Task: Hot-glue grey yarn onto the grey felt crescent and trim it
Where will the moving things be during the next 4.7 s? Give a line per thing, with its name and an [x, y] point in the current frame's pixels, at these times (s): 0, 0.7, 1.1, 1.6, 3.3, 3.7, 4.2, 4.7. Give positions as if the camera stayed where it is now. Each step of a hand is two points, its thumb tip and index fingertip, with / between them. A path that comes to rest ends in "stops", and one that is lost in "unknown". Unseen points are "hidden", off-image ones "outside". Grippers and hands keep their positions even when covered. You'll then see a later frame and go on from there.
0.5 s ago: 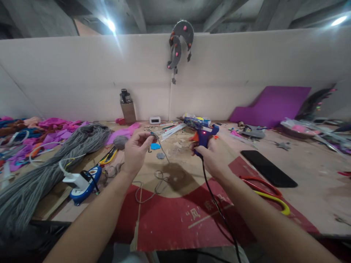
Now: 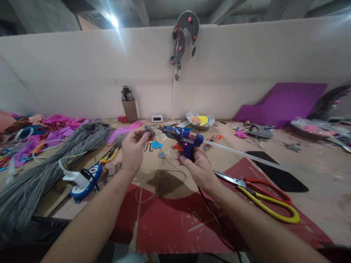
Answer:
blue hot glue gun: [185, 138] [194, 134] [182, 135] [182, 136] hidden [181, 144] [181, 145] hidden
grey yarn-wrapped crescent: [149, 131] [147, 131] [153, 143] [156, 137] [145, 132] [120, 122] stops
left hand: [149, 132]/[148, 131] [148, 131]/[144, 129] [159, 142]/[159, 139] [156, 136]/[152, 136] [147, 134]/[144, 131] [143, 138]/[144, 135] stops
right hand: [179, 155]/[176, 147] [183, 151]/[181, 145] [163, 144]/[173, 138] [168, 143]/[172, 143] unknown

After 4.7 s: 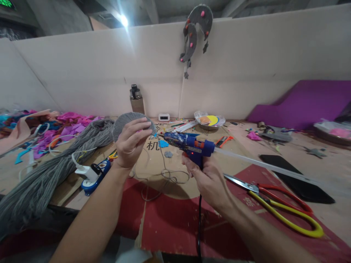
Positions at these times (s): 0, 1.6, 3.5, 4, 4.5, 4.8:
blue hot glue gun: hidden [191, 145] [198, 140] [200, 136] [194, 146] [206, 148]
grey yarn-wrapped crescent: [128, 119] [130, 120] [160, 135] [160, 134] [160, 132] [164, 137]
left hand: [152, 136]/[153, 134] [151, 134]/[155, 132] [162, 133]/[161, 133] [160, 132]/[158, 130] [161, 135]/[161, 132] [164, 139]/[166, 135]

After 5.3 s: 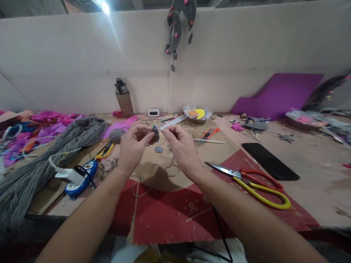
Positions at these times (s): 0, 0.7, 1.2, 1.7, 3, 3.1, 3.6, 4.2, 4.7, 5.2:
grey yarn-wrapped crescent: [154, 134] [153, 134] [154, 136] [156, 138] [157, 136] [157, 136] [163, 142] [164, 144] [167, 148] [167, 149]
left hand: [155, 133]/[150, 130] [163, 142]/[149, 130] [162, 140]/[150, 129] [159, 135]/[154, 135] [164, 142]/[161, 131] [164, 142]/[160, 131] [160, 138]/[157, 128] [159, 140]/[154, 129] [160, 143]/[155, 131] [161, 143]/[156, 132]

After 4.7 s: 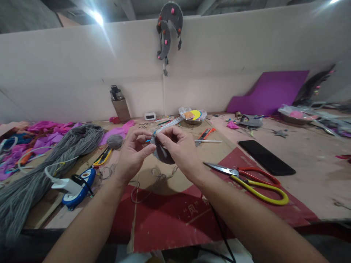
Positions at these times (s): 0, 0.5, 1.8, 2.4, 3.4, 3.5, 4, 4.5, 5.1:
grey yarn-wrapped crescent: [162, 152] [163, 153] [156, 150] [137, 126] [134, 134] [134, 135] [132, 130] [142, 144] [147, 142]
left hand: [155, 147]/[150, 136] [156, 148]/[151, 137] [155, 140]/[151, 139] [152, 151]/[153, 148] [151, 151]/[156, 147] [151, 150]/[156, 147] [150, 148]/[154, 140] [148, 141]/[150, 138] [153, 142]/[152, 136]
right hand: [157, 134]/[159, 139] [157, 134]/[156, 133] [157, 139]/[156, 142] [160, 143]/[160, 145] [158, 147]/[155, 149] [158, 147]/[155, 148] [159, 156]/[153, 145] [159, 147]/[155, 145] [159, 145]/[155, 143]

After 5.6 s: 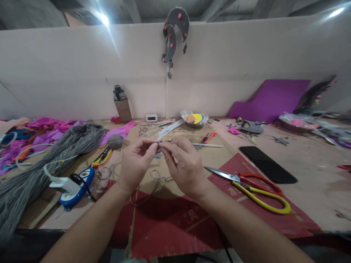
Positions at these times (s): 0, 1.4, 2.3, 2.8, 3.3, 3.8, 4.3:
grey yarn-wrapped crescent: [154, 147] [157, 143] [157, 149] [154, 150] [154, 152] [158, 144] [161, 153]
left hand: [158, 143]/[159, 144] [163, 145]/[163, 138] [161, 146]/[161, 149] [160, 150]/[160, 150] [159, 154]/[158, 148] [160, 145]/[159, 144] [162, 142]/[160, 143]
right hand: [164, 150]/[157, 145] [167, 146]/[167, 147] [169, 152]/[167, 151] [166, 153]/[164, 152] [165, 154]/[162, 152] [166, 155]/[161, 145] [167, 155]/[161, 142]

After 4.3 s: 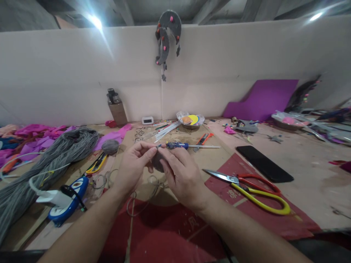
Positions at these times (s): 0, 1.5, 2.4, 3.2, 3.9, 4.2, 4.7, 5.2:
left hand: [158, 148]/[156, 149] [162, 152]/[160, 155] [160, 155]/[161, 155] [156, 148]/[155, 149] [158, 149]/[154, 153] [164, 156]/[161, 160] [161, 156]/[162, 156] [163, 157]/[162, 159]
right hand: [164, 162]/[157, 148] [168, 151]/[168, 153] [165, 156]/[161, 157] [166, 161]/[155, 149] [165, 153]/[165, 155] [166, 153]/[167, 156] [165, 155]/[164, 159] [166, 153]/[167, 156]

